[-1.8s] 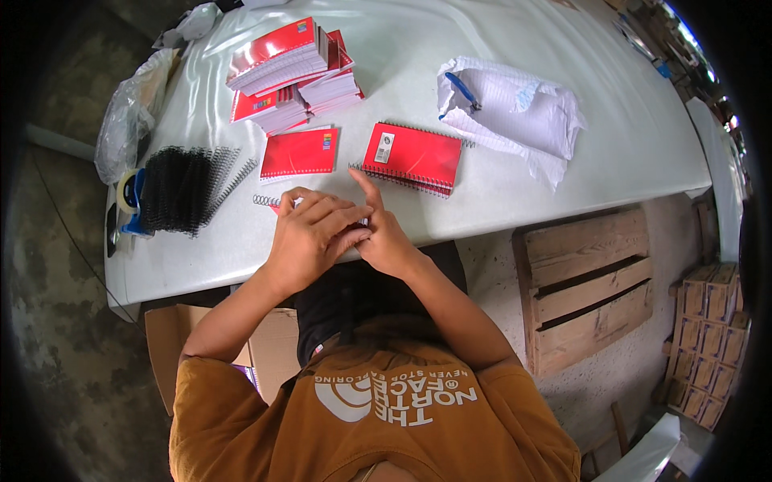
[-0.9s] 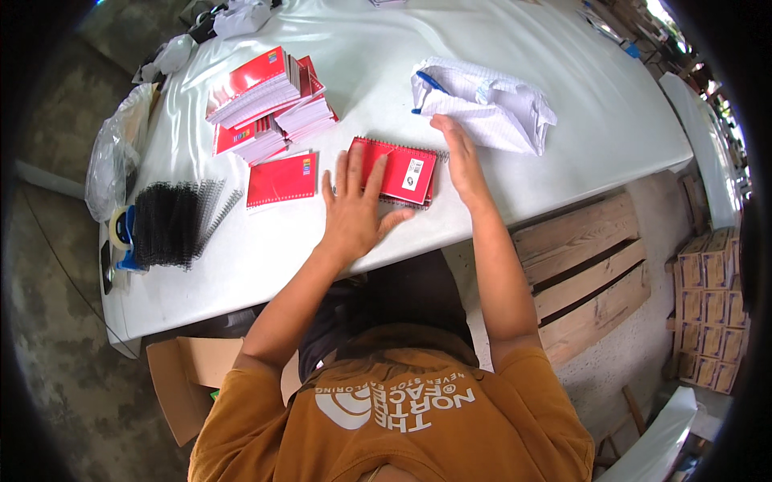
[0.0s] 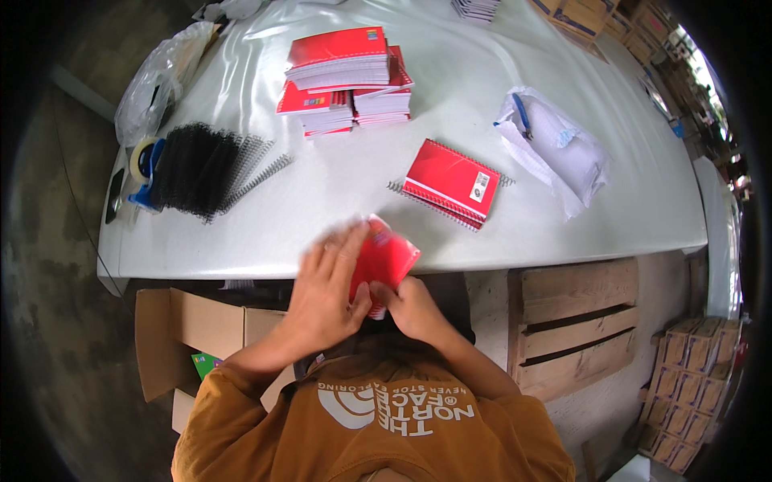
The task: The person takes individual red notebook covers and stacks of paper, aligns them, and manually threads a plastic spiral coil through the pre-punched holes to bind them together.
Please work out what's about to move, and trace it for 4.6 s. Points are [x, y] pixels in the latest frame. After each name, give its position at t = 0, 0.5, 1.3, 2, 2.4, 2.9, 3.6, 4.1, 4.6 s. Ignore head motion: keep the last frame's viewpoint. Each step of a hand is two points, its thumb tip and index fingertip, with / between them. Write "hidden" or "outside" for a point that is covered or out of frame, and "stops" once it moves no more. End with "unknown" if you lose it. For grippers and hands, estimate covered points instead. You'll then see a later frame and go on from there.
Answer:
red notebook: [380, 263] [399, 227] [394, 227] [393, 226] [392, 229] [390, 236] [377, 259] [364, 269] [358, 246]
black spiral coil: [256, 182] [256, 182] [290, 196] [320, 219] [312, 212] [301, 212] [323, 219] [307, 231] [328, 227]
left hand: [362, 284]/[364, 232] [302, 212]/[300, 186] [275, 191]/[295, 201] [335, 214]/[333, 217] [325, 194]/[319, 229] [349, 233]/[344, 183] [374, 317]/[363, 246] [373, 285]/[349, 230] [393, 291]/[389, 241]
right hand: [371, 291]/[370, 283] [416, 233]/[444, 205] [409, 233]/[414, 209] [403, 232]/[396, 211] [402, 234]/[395, 213] [398, 243]/[390, 221] [384, 260]/[372, 238] [360, 267]/[363, 222] [362, 254]/[385, 197]

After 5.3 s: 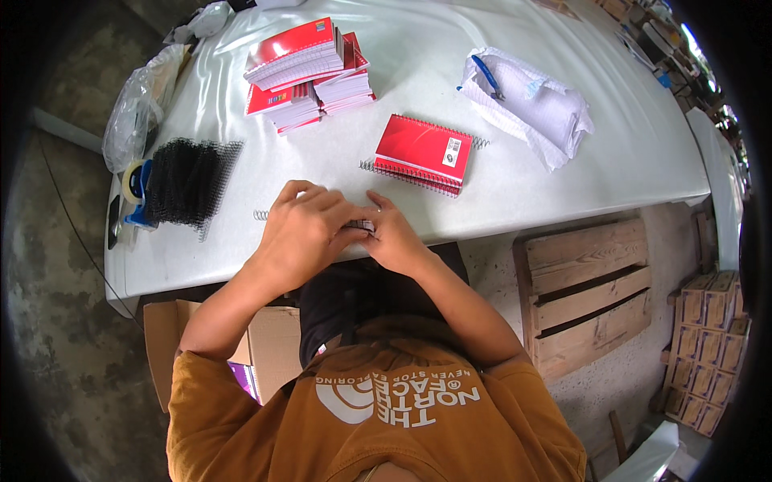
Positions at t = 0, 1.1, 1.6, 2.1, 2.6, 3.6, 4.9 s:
red notebook: [332, 224] [430, 151] [436, 156] [439, 151] [430, 149] stops
red notebook: [289, 43] [289, 43] [289, 43] [289, 43] [288, 46] [385, 199] [366, 230]
black spiral coil: [320, 221] [423, 171] [432, 182] [434, 176] [419, 171] stops
black spiral coil: hidden hidden hidden hidden hidden [227, 204] [286, 206]
left hand: [353, 231]/[356, 212] [401, 187]/[379, 142] [404, 191]/[397, 115] [404, 194]/[401, 114] [280, 68]/[278, 46] [191, 180]/[202, 167] [340, 235]/[296, 185]
right hand: [352, 233]/[340, 216] [446, 194]/[470, 158] [445, 201]/[488, 150] [441, 189]/[494, 145] [456, 191]/[507, 163] [393, 205]/[385, 186] [377, 234]/[362, 213]

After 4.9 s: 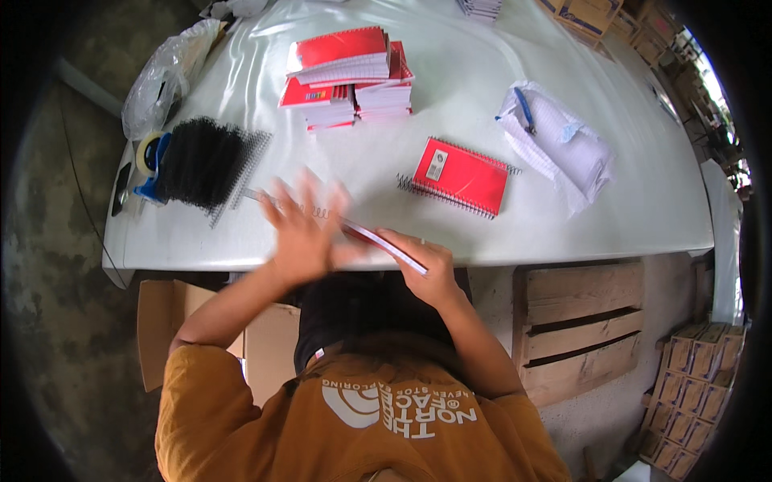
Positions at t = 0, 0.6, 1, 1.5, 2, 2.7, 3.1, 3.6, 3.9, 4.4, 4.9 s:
red notebook: [384, 245] [369, 262] [364, 241] [363, 232] [401, 223] [446, 169] [463, 169] stops
red notebook: [338, 48] [338, 48] [338, 48] [338, 48] [338, 48] [338, 48] [338, 48] [390, 149] [419, 209] [410, 215] [408, 218]
black spiral coil: [308, 208] [316, 228] [328, 209] [344, 219] [403, 197] [459, 148] [472, 146] stops
black spiral coil: [252, 170] [252, 170] [252, 170] [252, 170] [252, 170] [252, 170] [252, 170] [252, 170] [245, 173] [324, 192] [331, 196]
left hand: [357, 245]/[323, 190] [372, 286]/[340, 208] [392, 301]/[383, 236] [397, 261]/[399, 231] [410, 210]/[399, 144] [473, 206]/[484, 169] [450, 182]/[433, 142] [360, 170]/[378, 147] [260, 186]/[250, 174] [335, 194]/[345, 179] [350, 185]/[342, 202]
right hand: [394, 249]/[383, 227] [377, 259]/[363, 240] [375, 252]/[368, 227] [373, 248]/[386, 215] [440, 220]/[455, 196] [535, 195]/[520, 167] [525, 189]/[514, 165] [462, 195]/[438, 173] [437, 219]/[431, 198] [422, 224]/[418, 205] [418, 226]/[412, 207]

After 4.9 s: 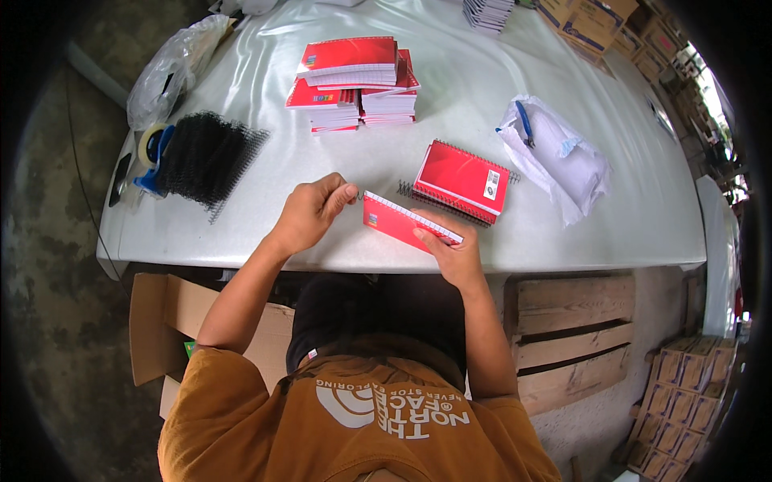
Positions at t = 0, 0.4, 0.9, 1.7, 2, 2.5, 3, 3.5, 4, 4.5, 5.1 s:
red notebook: [410, 223] [406, 230] [391, 249] [380, 263] [389, 235] [443, 219] [474, 182] [464, 178] stops
red notebook: [349, 54] [349, 54] [349, 54] [349, 54] [349, 54] [349, 54] [349, 54] [349, 54] [347, 50] [336, 193] [403, 236]
black spiral coil: [338, 196] [337, 204] [332, 200] [328, 220] [368, 219] [432, 207] [455, 202] stops
left hand: [356, 187]/[346, 204] [354, 218]/[370, 186] [374, 301]/[367, 233] [392, 328]/[405, 268] [409, 269]/[420, 230] [437, 211]/[444, 177] [427, 217]/[420, 172] [429, 209]/[453, 135] [349, 74]/[352, 43] [325, 217]/[336, 193] [240, 200]/[225, 196]
right hand: [419, 231]/[414, 212] [413, 238]/[408, 219] [395, 257]/[384, 238] [376, 252]/[381, 216] [384, 249]/[408, 204] [433, 229]/[451, 206] [462, 229]/[500, 177] [460, 222]/[480, 157] [431, 211]/[475, 127] [426, 214]/[379, 236] [413, 244]/[405, 226]

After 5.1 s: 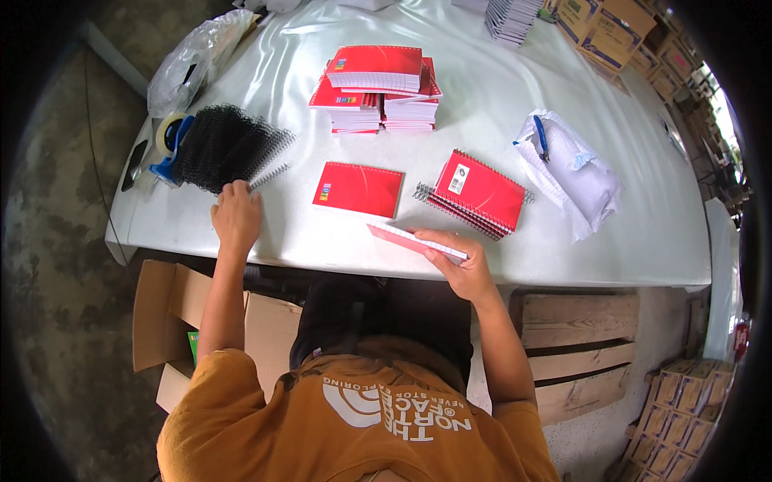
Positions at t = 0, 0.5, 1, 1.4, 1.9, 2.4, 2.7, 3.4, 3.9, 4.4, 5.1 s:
red notebook: [416, 242] [415, 231] [418, 226] [415, 232] [414, 236] [408, 241] [386, 264] [380, 253] [373, 268] [380, 235] [448, 204]
black spiral coil: [262, 181] [300, 205] [337, 206] [323, 211] [334, 199] [336, 201] [315, 223] [326, 212] [333, 235] [354, 221] [439, 179]
left hand: [255, 195]/[240, 191] [291, 191]/[304, 184] [358, 206]/[349, 217] [353, 180]/[340, 216] [360, 203]/[358, 206] [368, 224]/[367, 170] [369, 283]/[349, 209] [379, 323]/[378, 252] [393, 302]/[382, 235] [400, 261]/[414, 245] [447, 204]/[432, 166]
right hand: [426, 251]/[419, 232] [426, 242]/[421, 220] [428, 238]/[425, 215] [426, 243]/[420, 223] [422, 247]/[417, 229] [413, 252]/[409, 229] [393, 267]/[386, 246] [385, 265]/[381, 234] [370, 271]/[367, 242] [382, 254]/[393, 226] [464, 220]/[490, 192]

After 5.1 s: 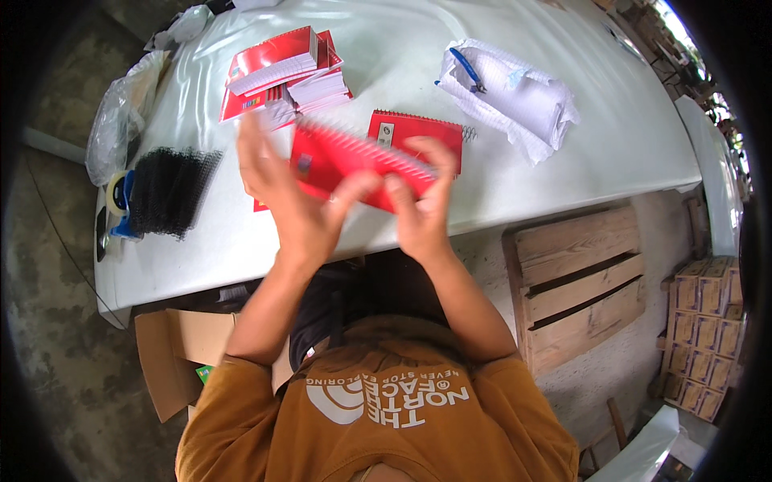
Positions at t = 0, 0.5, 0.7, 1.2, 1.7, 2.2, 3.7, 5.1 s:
red notebook: [359, 169] [414, 131] stops
red notebook: [268, 199] [268, 199] [293, 180] [328, 245] [325, 211] [329, 207] [320, 243] [317, 224]
black spiral coil: [364, 145] [419, 108] stops
black spiral coil: hidden hidden hidden [197, 198] [225, 206] [279, 204] [258, 226] [296, 219]
left hand: [365, 168]/[337, 135] [401, 155]/[405, 129] [296, 167]/[295, 145] [216, 204]/[207, 194] [222, 206]/[225, 186] [287, 192]/[286, 212] [322, 255]/[255, 190] [338, 241]/[346, 208]
right hand: [394, 179]/[415, 140] [493, 176]/[495, 144] [434, 219]/[420, 208] [378, 250]/[381, 241] [371, 214]/[362, 195] [371, 212]/[361, 193] [344, 243]/[325, 225] [334, 236]/[326, 219]

